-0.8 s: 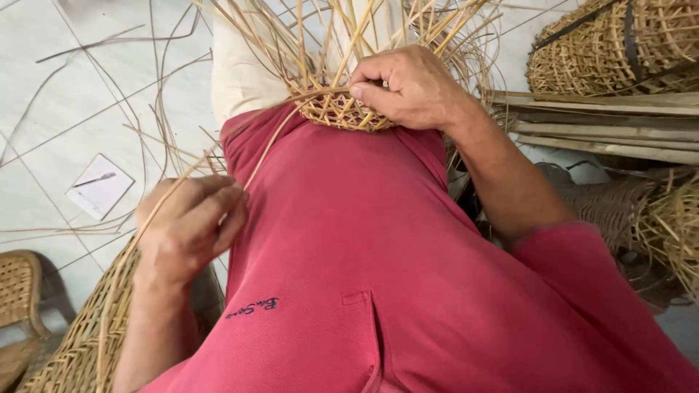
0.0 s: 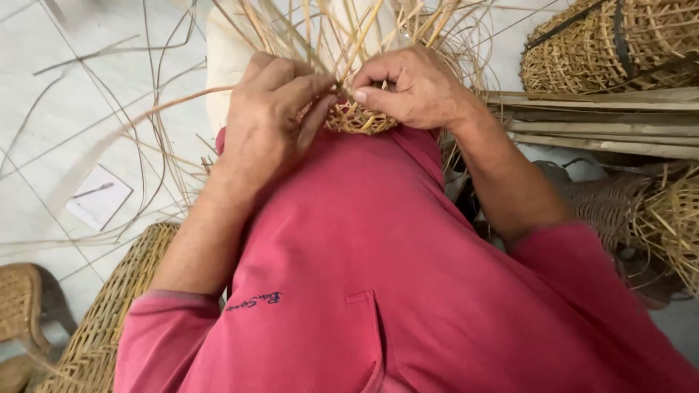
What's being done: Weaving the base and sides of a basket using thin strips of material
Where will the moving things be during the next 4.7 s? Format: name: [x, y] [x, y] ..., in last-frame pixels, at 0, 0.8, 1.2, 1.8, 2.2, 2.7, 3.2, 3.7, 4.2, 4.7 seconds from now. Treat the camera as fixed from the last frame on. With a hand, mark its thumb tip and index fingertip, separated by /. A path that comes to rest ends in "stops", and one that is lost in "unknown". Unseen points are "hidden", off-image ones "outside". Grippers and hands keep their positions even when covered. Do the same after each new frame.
partly woven basket with loose spokes: [349, 107] [345, 111] [337, 112] [326, 111] [323, 114] [330, 110] [340, 115] [339, 114] [340, 97] [324, 41]
long thin weaving strip: [191, 97] [197, 159] [203, 170] [182, 155] [175, 176] [190, 152] [191, 142] [197, 156] [209, 156] [439, 231]
left hand: [337, 97]/[325, 83] [334, 101]/[320, 97] [329, 99]/[314, 99] [330, 57]/[331, 26] [314, 78]/[318, 82] [328, 102]/[322, 76] [328, 100]/[334, 82] [328, 105]/[327, 84] [335, 125]/[318, 82] [329, 129]/[352, 130]
right hand: [354, 95]/[357, 105] [344, 100]/[349, 109] [336, 104]/[346, 110] [328, 100]/[349, 108] [326, 105]/[341, 111] [327, 100]/[351, 112] [341, 115]/[346, 118] [338, 112]/[334, 104] [401, 78]/[406, 32] [409, 36]/[415, 16]

